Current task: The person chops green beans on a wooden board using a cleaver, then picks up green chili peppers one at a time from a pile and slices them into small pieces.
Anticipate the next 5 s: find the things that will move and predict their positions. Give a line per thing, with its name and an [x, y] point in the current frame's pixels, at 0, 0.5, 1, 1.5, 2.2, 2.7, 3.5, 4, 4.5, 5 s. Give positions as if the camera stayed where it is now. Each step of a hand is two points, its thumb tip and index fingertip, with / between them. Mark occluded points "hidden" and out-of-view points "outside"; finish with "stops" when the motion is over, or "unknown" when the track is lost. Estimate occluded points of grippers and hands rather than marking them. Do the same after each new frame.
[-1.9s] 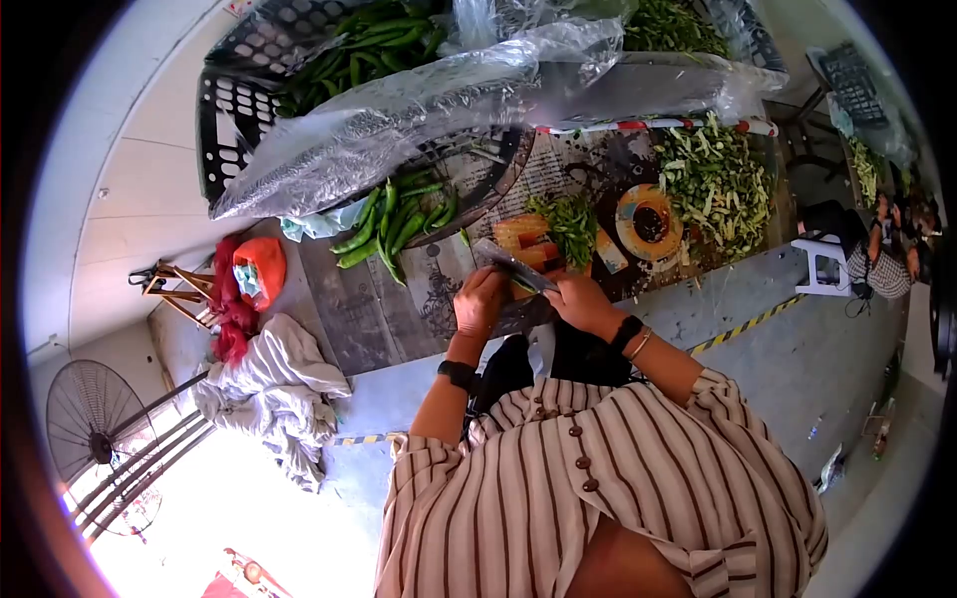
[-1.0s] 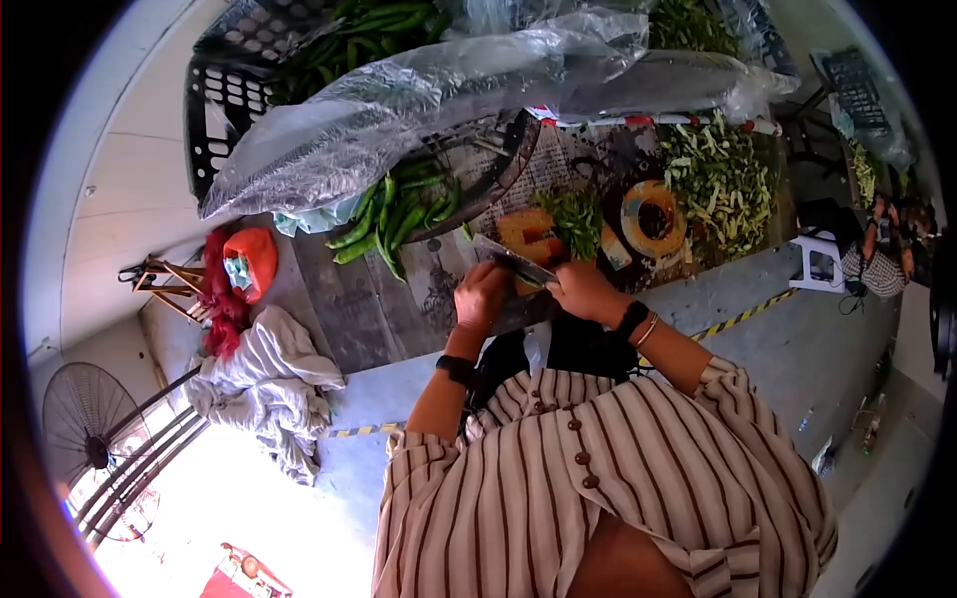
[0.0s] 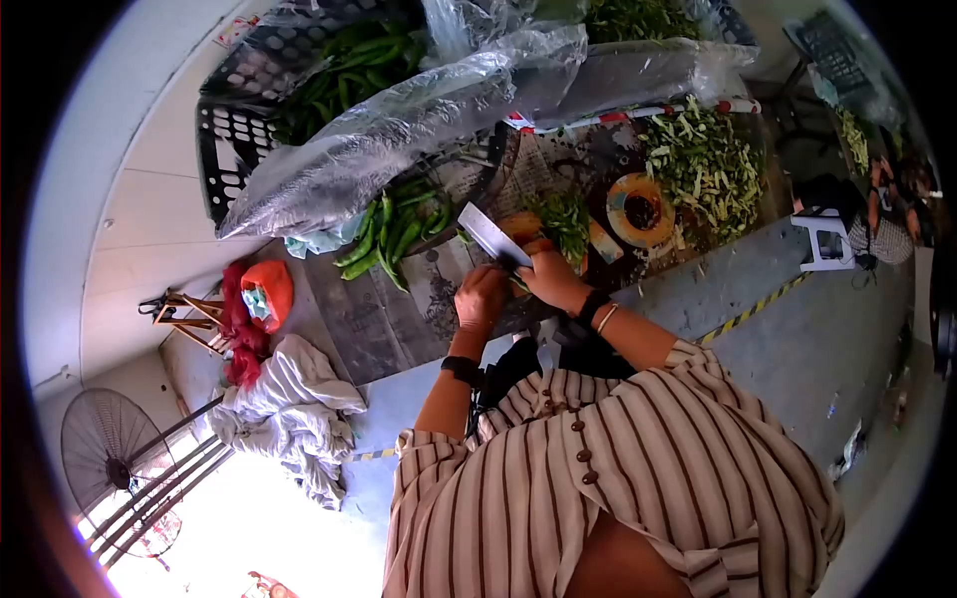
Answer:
steel cleaver: [495, 238] [546, 212] [579, 228] [568, 241] [570, 243] [564, 249] [557, 251] [553, 253] [516, 252] [503, 248]
green chili pepper: [511, 277] [518, 266] [526, 274] [517, 275] [514, 272] [517, 271] [518, 255] [525, 265] [521, 266] [517, 266]
left hand: [500, 279]/[504, 275] [503, 281]/[508, 273] [517, 284]/[527, 261] [515, 285]/[514, 270] [511, 277]/[510, 271] [514, 279]/[510, 271] [511, 258]/[514, 252] [518, 270]/[520, 261] stops
right hand: [516, 271]/[529, 271] [560, 250]/[567, 261] [592, 264]/[595, 279] [582, 277]/[587, 287] [584, 280]/[587, 286] [581, 283]/[586, 293] [575, 284]/[582, 290] [574, 282]/[584, 287] [552, 279]/[560, 282] [537, 274]/[544, 273]

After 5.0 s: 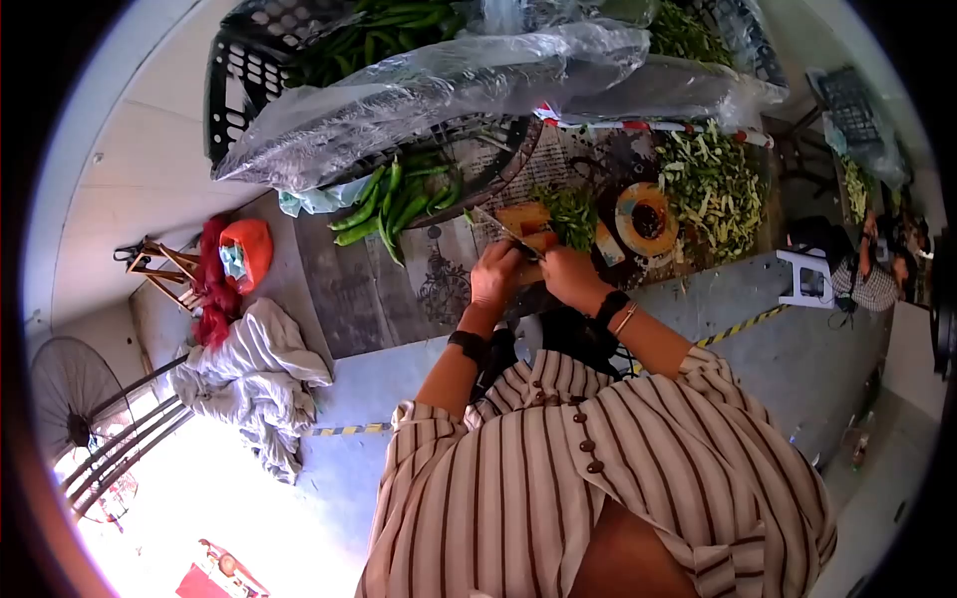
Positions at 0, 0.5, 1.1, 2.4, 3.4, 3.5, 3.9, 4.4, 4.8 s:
green chili pepper: [522, 254] [525, 255] [517, 252] [513, 252] [511, 252] [510, 253] [505, 253] stops
left hand: [522, 262]/[523, 256] [516, 264]/[521, 252] [499, 256]/[504, 246] [500, 255]/[502, 251] [496, 257]/[500, 252] stops

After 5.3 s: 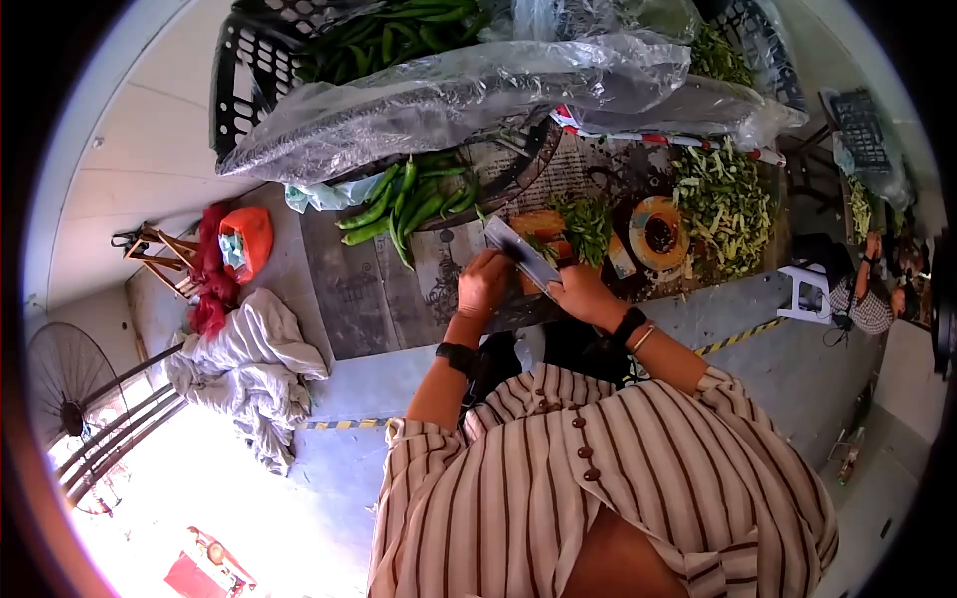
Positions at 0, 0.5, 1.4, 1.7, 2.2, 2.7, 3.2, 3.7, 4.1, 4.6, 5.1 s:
steel cleaver: [522, 254] [576, 226] [662, 253] [647, 251] [639, 255] [645, 260] [614, 251] [560, 270] [544, 259] [527, 246] [625, 235]
green chili pepper: [516, 265] [539, 250] hidden hidden hidden hidden hidden hidden hidden hidden hidden
green chili pepper: hidden hidden hidden hidden [451, 174] [449, 166] [534, 251] [541, 262] [539, 261] [536, 261] [557, 249]
left hand: [505, 266]/[510, 264] [516, 267]/[515, 242] [534, 261]/[535, 227] [476, 263]/[470, 231] [454, 201]/[451, 180] [453, 175]/[449, 161] [527, 259]/[532, 250] [533, 267]/[532, 262] [530, 263]/[528, 261] [528, 266]/[528, 259] [546, 254]/[551, 234]
right hand: [548, 286]/[562, 291] [589, 265]/[595, 281] [660, 290]/[657, 299] [649, 288]/[645, 296] [640, 292]/[639, 302] [644, 297]/[643, 307] [624, 289]/[624, 298] [583, 306]/[584, 304] [577, 295]/[580, 298] [562, 286]/[563, 287] [631, 279]/[630, 292]

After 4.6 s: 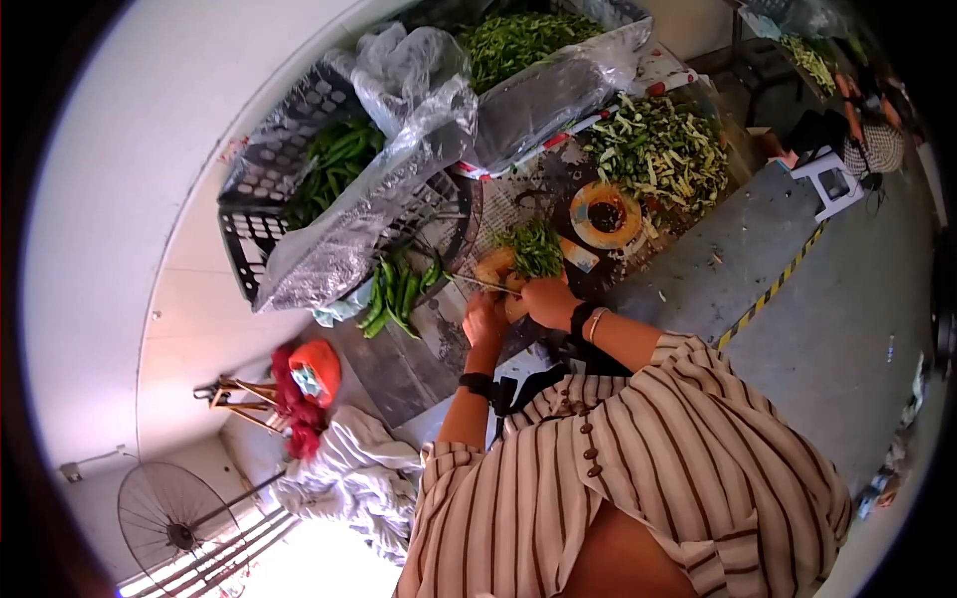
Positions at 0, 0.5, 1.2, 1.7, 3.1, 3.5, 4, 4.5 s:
steel cleaver: [486, 284] [550, 235] [622, 228] [566, 251] [501, 296] [495, 294] [495, 294] [464, 280]
green chili pepper: [501, 293] [512, 275] hidden hidden hidden hidden hidden hidden
green chili pepper: hidden [457, 310] [463, 283] [509, 290] [477, 300] [474, 302] [482, 302] [480, 296]
left hand: [497, 299]/[496, 294] [507, 283]/[502, 266] [466, 286]/[458, 272] [498, 295]/[500, 287] [496, 313]/[494, 306] stops
right hand: [531, 303]/[534, 303] [574, 267]/[587, 278] [632, 259]/[639, 271] [589, 279]/[599, 285] [531, 303]/[539, 300] [529, 300]/[539, 298] [527, 302]/[541, 299] [494, 295]/[509, 292]

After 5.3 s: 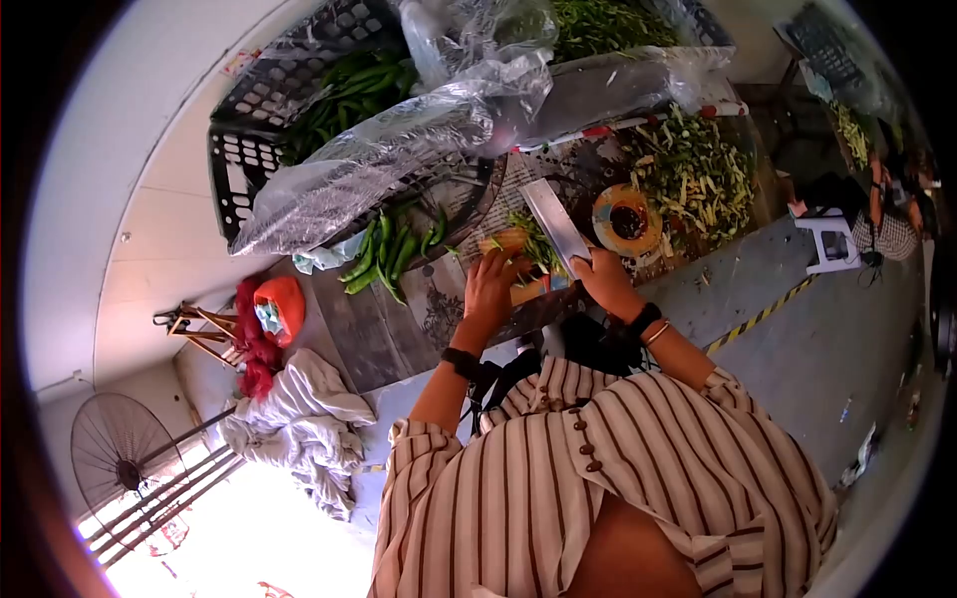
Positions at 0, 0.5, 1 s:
steel cleaver: [555, 226] [534, 260] [506, 280]
green chili pepper: [519, 271] [513, 285] [511, 291]
left hand: [511, 280]/[521, 262] [508, 294]/[510, 283] [506, 296]/[508, 292]
right hand: [574, 261]/[583, 269] [559, 291]/[572, 294] [541, 302]/[551, 303]

